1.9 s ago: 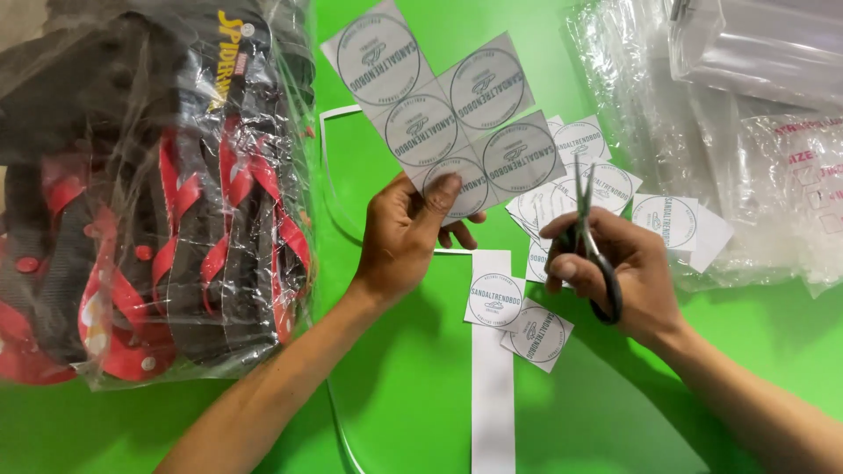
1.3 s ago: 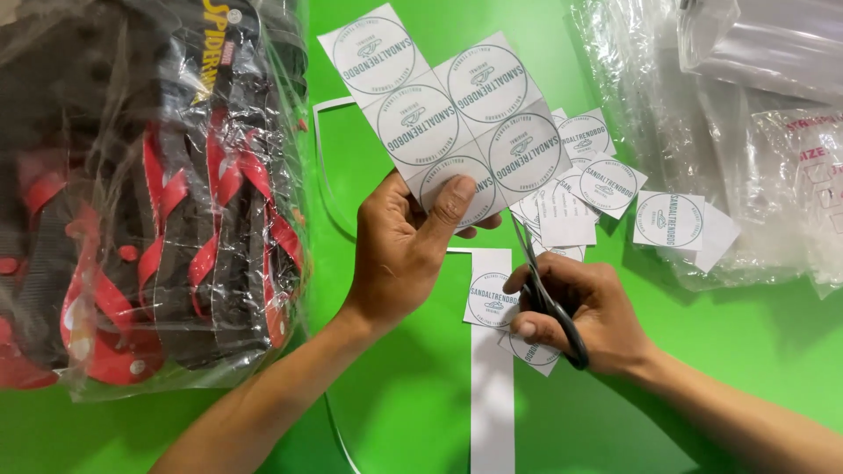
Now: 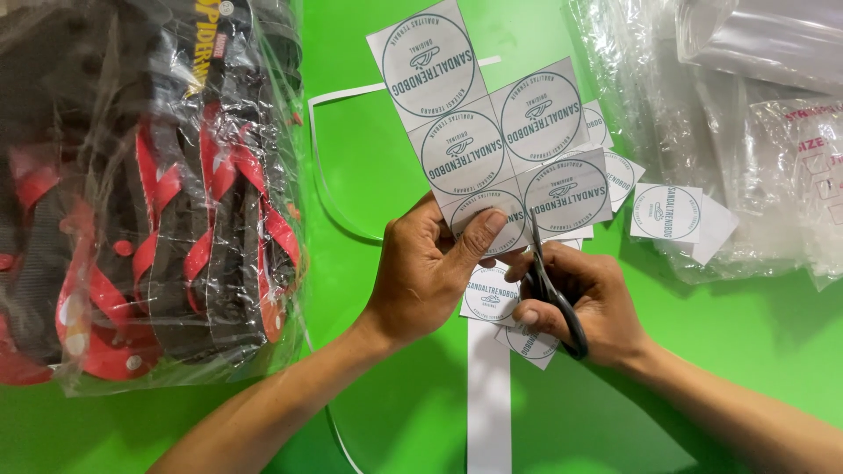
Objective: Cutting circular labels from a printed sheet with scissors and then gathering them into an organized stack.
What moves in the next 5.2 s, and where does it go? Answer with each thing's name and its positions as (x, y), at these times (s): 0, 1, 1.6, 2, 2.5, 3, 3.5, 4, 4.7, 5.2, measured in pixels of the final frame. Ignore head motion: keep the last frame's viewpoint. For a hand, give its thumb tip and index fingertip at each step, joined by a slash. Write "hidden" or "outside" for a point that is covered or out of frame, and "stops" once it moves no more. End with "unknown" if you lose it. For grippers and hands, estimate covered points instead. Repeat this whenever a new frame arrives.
printed sheet of round labels: (485, 145) (485, 140) (482, 144) (484, 142) (491, 147) (489, 148) (496, 155) (499, 159) (499, 160) (481, 177)
left hand: (500, 221)/(501, 215) (499, 222)/(505, 209) (501, 221)/(499, 219) (502, 220)/(498, 222) (507, 227)/(508, 216) (507, 226)/(506, 226) (508, 232)/(507, 231) (513, 235)/(514, 229) (515, 239)/(505, 245) (488, 210)/(484, 235)
right hand: (517, 310)/(513, 279) (517, 304)/(523, 289) (517, 301)/(528, 296) (516, 300)/(530, 297) (520, 300)/(527, 293) (520, 298)/(531, 295) (519, 297)/(516, 282) (521, 297)/(525, 285) (520, 298)/(565, 307) (512, 305)/(526, 291)

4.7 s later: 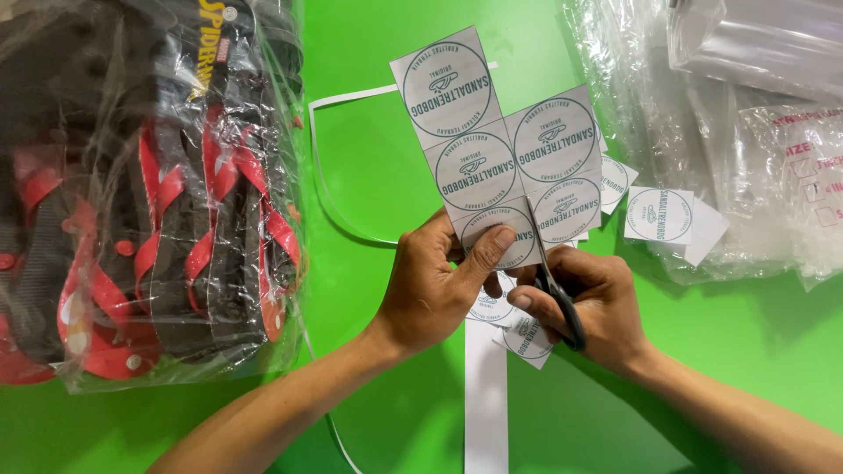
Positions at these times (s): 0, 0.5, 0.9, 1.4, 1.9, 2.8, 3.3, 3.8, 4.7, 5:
black-handled scissors: (548, 276) (542, 290) (544, 293) (544, 292) (543, 291) (546, 290) stops
printed sheet of round labels: (495, 162) (477, 179) (477, 182) (475, 182) (467, 182) (473, 187) (473, 187) (477, 190) (484, 200) (485, 200)
left hand: (511, 239)/(500, 245) (484, 210)/(480, 235) (490, 214)/(483, 238) (487, 214)/(476, 239) (485, 211)/(474, 238) (483, 223)/(473, 251) (488, 222)/(477, 245) (493, 227)/(487, 245) (503, 233)/(498, 248) (503, 235)/(499, 246)
right hand: (516, 297)/(560, 307) (508, 304)/(522, 291) (515, 303)/(531, 290) (513, 301)/(522, 291) (508, 303)/(516, 295) (509, 303)/(518, 295) (507, 303)/(520, 298) (510, 301)/(519, 291) (514, 300)/(522, 291) (518, 295)/(528, 291)

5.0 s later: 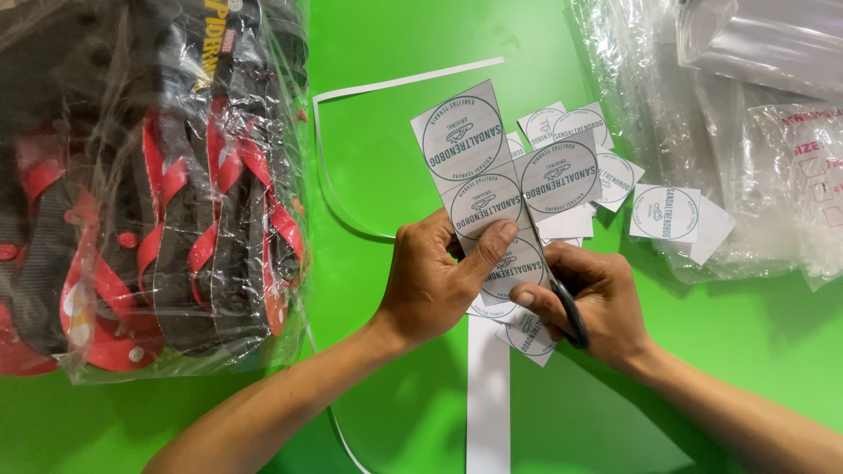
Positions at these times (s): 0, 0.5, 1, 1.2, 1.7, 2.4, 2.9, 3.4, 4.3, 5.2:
black-handled scissors: (555, 283) (552, 274) (551, 272) (551, 272) (554, 271) (553, 270) stops
printed sheet of round labels: (491, 195) (497, 202) (497, 203) (498, 203) (502, 212) (500, 211) (502, 217) stops
left hand: (510, 230)/(504, 242) (506, 237)/(505, 252) (509, 238)/(507, 251) (507, 238)/(506, 255) (515, 242)/(503, 267) (513, 242)/(499, 271) (522, 241)/(507, 268) (523, 241)/(509, 270) (524, 242)/(517, 264) (517, 247)/(511, 271)

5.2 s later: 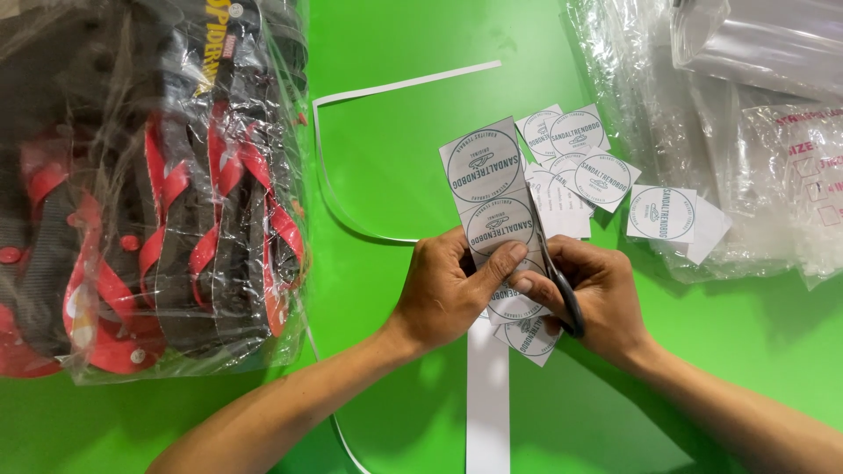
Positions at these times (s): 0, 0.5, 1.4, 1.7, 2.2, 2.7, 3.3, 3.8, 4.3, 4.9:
black-handled scissors: (549, 265) (596, 227) (548, 266) (527, 284) (535, 281) (536, 281) stops
printed sheet of round labels: (495, 219) (470, 211) (434, 177) (453, 195) (481, 218) (480, 225) stops
left hand: (514, 247)/(509, 271) (494, 228)/(488, 278) (440, 190)/(461, 217) (469, 218)/(493, 237) (511, 241)/(522, 264) (505, 241)/(522, 250) (510, 256)/(529, 239) (510, 259)/(527, 232) (504, 258)/(523, 243) (512, 247)/(530, 239)
right hand: (518, 283)/(531, 280) (539, 243)/(559, 215) (514, 297)/(509, 262) (497, 313)/(498, 287) (500, 314)/(506, 285) (504, 315)/(511, 296) (507, 311)/(512, 289) (510, 309)/(515, 291) (507, 305)/(513, 292) (506, 302)/(514, 294)

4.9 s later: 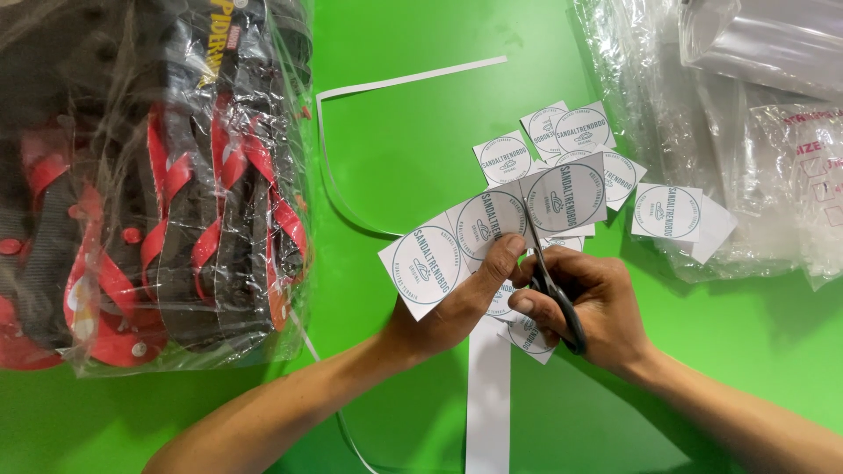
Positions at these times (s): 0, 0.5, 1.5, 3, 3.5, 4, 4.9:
black-handled scissors: (544, 273) (546, 273) (550, 272) (550, 269) (547, 260) (591, 235) (531, 289)
printed sheet of round labels: (491, 226) (496, 229) (498, 235) (472, 252) (468, 248) (485, 257) (505, 194)
left hand: (520, 244)/(537, 236) (527, 245)/(544, 246) (533, 262)/(551, 235) (528, 249)/(547, 261) (537, 252)/(552, 257) (544, 266)/(544, 256) (494, 213)/(493, 240)
right hand: (511, 299)/(520, 291) (518, 300)/(530, 297) (519, 295)/(528, 293) (521, 290)/(528, 290) (521, 286)/(525, 283) (541, 253)/(552, 228) (497, 323)/(500, 289)

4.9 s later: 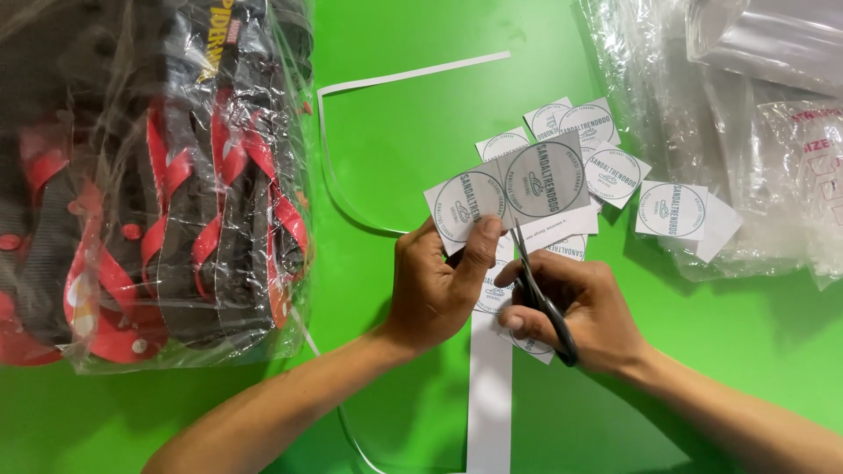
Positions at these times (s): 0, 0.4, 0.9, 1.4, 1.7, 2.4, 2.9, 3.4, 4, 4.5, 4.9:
printed sheet of round labels: (508, 191) (522, 209) (525, 214) (525, 212) (524, 211) (523, 206) (514, 217) (516, 219) (519, 224) (521, 226) (522, 230)
left hand: (496, 210)/(496, 237) (508, 235)/(505, 264) (512, 241)/(502, 272) (508, 244)/(497, 273) (512, 234)/(500, 268) (501, 223)/(491, 253) (500, 223)/(493, 254) (502, 226)/(494, 256) (506, 233)/(498, 262) (507, 238)/(499, 267) (514, 238)/(506, 264)
right hand: (499, 321)/(502, 287) (509, 317)/(510, 291) (514, 315)/(517, 292) (514, 312)/(515, 294) (513, 310)/(519, 296) (512, 303)/(521, 298) (506, 312)/(512, 300) (507, 309)/(514, 300) (509, 309)/(515, 296) stops

